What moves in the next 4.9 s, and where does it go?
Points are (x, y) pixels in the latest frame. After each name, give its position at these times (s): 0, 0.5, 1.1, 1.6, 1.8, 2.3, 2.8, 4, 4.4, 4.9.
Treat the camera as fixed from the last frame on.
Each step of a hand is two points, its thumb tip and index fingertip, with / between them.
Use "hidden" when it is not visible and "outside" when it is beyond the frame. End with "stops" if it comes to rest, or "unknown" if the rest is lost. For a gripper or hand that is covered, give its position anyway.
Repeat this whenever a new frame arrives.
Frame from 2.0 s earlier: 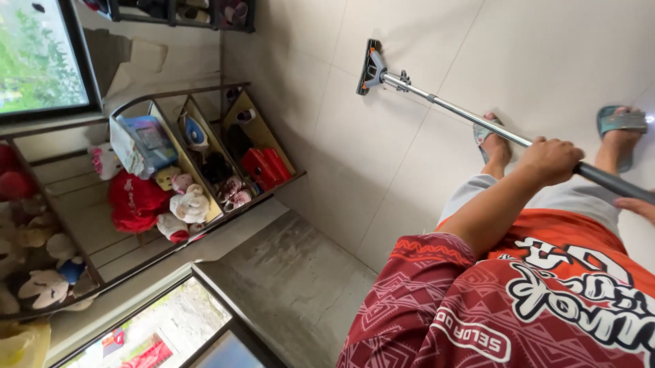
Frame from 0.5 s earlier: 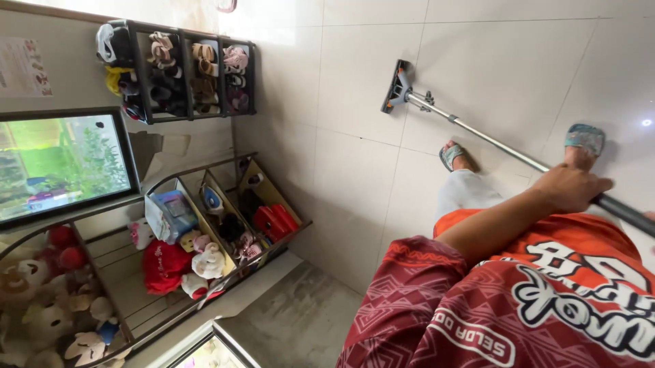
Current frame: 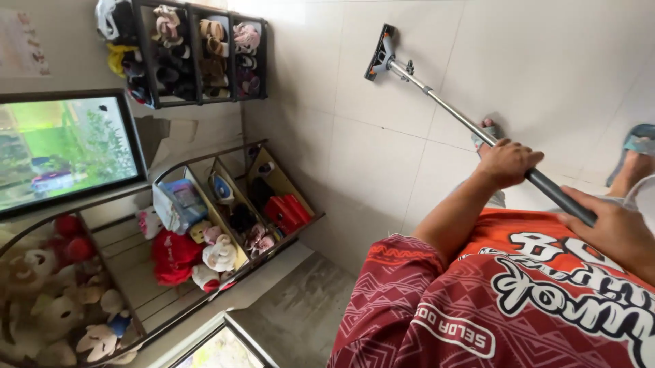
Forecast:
sponge mop with metal handle: (457, 116) (462, 129) (475, 119) (353, 69) (312, 56) (337, 60) (522, 45) outside outside outside
left hand: (526, 165)/(531, 167) (510, 139)/(502, 147) (583, 123)/(592, 136) (429, 61)/(441, 73) (372, 43)/(387, 56) (405, 50)/(416, 55) outside outside outside outside
right hand: (556, 215)/(565, 186) (578, 230)/(561, 179) (631, 176)/(611, 160) (428, 91)/(432, 81) (363, 70)/(369, 63) (403, 71)/(403, 64) outside (389, 4)/outside (383, 11)/outside outside

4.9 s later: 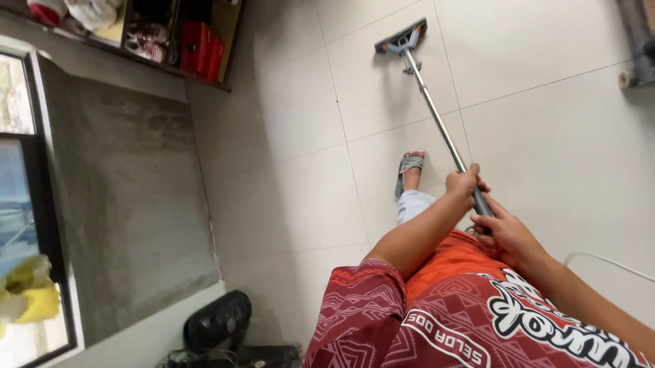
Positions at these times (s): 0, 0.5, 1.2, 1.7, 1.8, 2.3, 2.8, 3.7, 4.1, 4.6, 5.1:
sponge mop with metal handle: (437, 119) (474, 190) (379, 52) (388, 42) (400, 59) (509, 191) (533, 181) outside outside outside outside
left hand: (477, 163)/(476, 175) (531, 236)/(533, 248) (414, 87)/(417, 104) (436, 83)/(437, 98) (450, 108)/(450, 120) (571, 283)/(556, 286) (565, 252)/(550, 257) (505, 60)/(496, 74) (449, 30)/(443, 44) outside/(451, 12) (474, 17)/(468, 31)
right hand: (473, 216)/(484, 189) (555, 327)/(546, 302) (402, 120)/(411, 105) (424, 110)/(425, 94) (439, 139)/(441, 119) (569, 352)/(570, 322) (566, 319)/(571, 291) (480, 83)/(498, 71) (412, 42)/(435, 30) (427, 9)/(446, 1) (453, 25)/(468, 17)

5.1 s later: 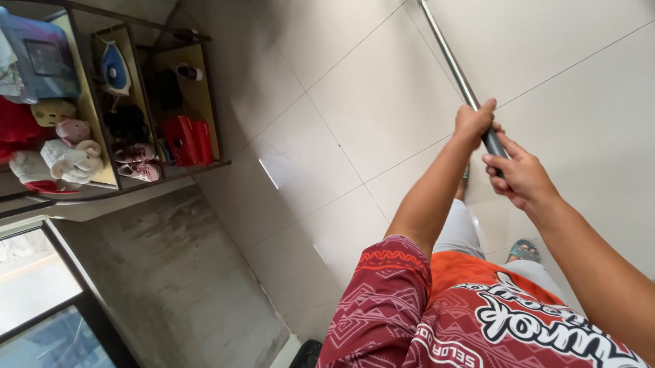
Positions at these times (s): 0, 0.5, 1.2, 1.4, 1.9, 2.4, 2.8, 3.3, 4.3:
sponge mop with metal handle: (444, 46) (556, 217) (565, 342) outside outside outside outside outside outside
left hand: (494, 101)/(490, 114) (601, 264)/(593, 274) (609, 364)/(599, 367) outside outside outside outside outside outside
right hand: (485, 157)/(496, 129) (613, 356)/(616, 318) outside outside outside outside outside outside outside

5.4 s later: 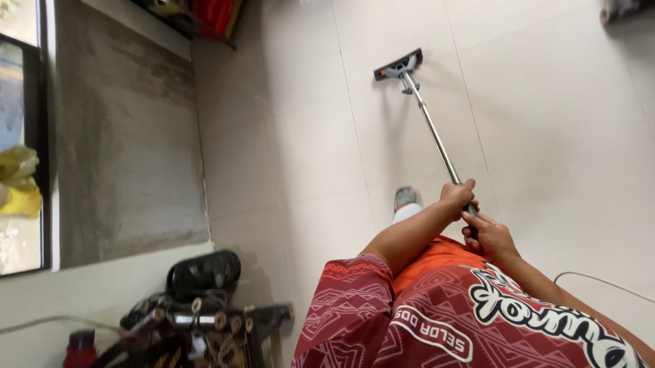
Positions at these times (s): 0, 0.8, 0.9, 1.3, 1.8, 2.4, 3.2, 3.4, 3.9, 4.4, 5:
sponge mop with metal handle: (435, 133) (419, 124) (428, 140) (456, 209) (455, 196) (398, 83) (369, 54) (375, 75) (405, 134) (406, 117) outside
left hand: (472, 182)/(471, 195) (455, 169)/(453, 183) (464, 188)/(462, 200) (504, 254)/(497, 261) (496, 241)/(491, 249) (432, 129)/(433, 143) (401, 98)/(401, 111) (408, 119)/(407, 130) (442, 175)/(441, 186) (439, 161)/(437, 172) (393, 39)/(392, 55)
right hand: (464, 212)/(464, 211) (441, 200)/(443, 197) (454, 220)/(455, 217) (505, 305)/(502, 297) (492, 288)/(492, 279) (418, 154)/(423, 154) (382, 115)/(385, 119) (389, 141)/(392, 145) (433, 211)/(436, 214) (427, 195)/(428, 194) (371, 44)/(374, 50)

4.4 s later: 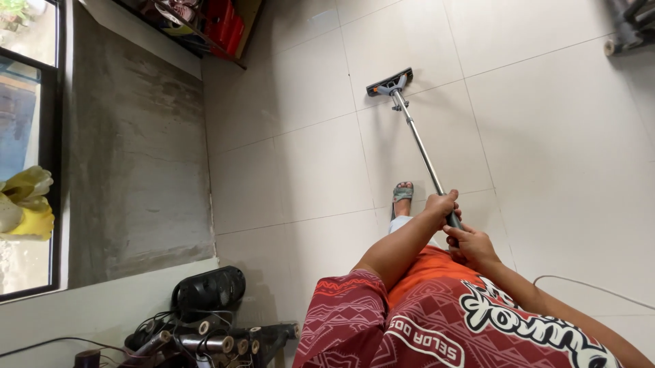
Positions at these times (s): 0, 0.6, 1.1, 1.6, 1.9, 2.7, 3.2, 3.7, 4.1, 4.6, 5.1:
sponge mop with metal handle: (422, 147) (375, 23) (364, 5) (396, 75) (420, 107) (406, 5) outside (378, 17) (376, 88) (368, 113) (340, 71)
left hand: (455, 190)/(452, 200) (407, 70)/(405, 84) (397, 46)/(396, 63) (434, 116)/(435, 131) (461, 153)/(461, 167) (434, 50)/(431, 68) outside (402, 62)/(402, 75) (406, 128)/(408, 138) (402, 147)/(405, 158) (372, 107)/(374, 119)
right hand: (445, 227)/(446, 226) (386, 77)/(389, 82) (377, 54)/(379, 58) (415, 134)/(418, 138) (449, 178)/(451, 183) (418, 58)/(420, 62) outside (379, 77)/(382, 79) (390, 157)/(395, 153) (392, 179)/(393, 173) (354, 127)/(357, 125)

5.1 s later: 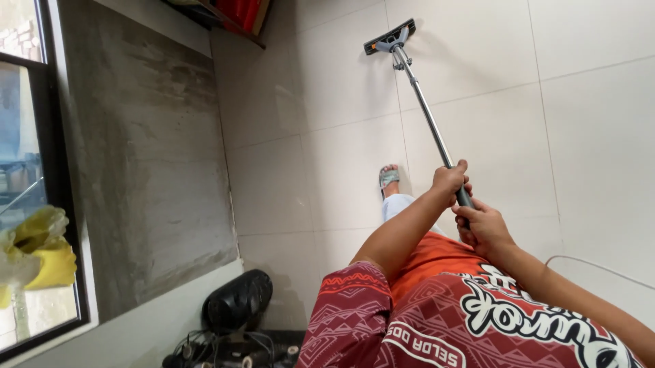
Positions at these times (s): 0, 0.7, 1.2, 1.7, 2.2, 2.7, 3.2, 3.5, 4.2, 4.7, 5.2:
sponge mop with metal handle: (428, 114) (359, 25) (379, 124) (398, 222) (359, 268) (342, 232) (369, 135) (375, 150) (403, 245) (559, 300) (636, 315)
left hand: (463, 159)/(460, 171) (393, 71)/(395, 86) (411, 163)/(411, 173) (430, 249)/(431, 257) (393, 304)/(394, 313) (380, 269)/(381, 279) (408, 163)/(410, 175) (407, 181)/(413, 194) (438, 262)/(442, 272) (606, 305)/(614, 322) outside
right hand: (455, 208)/(455, 200) (367, 97)/(370, 97) (389, 211)/(394, 208) (413, 315)/(418, 310) outside (360, 332)/(366, 339) (403, 210)/(402, 207) (403, 236)/(405, 223) (449, 338)/(447, 320) outside outside

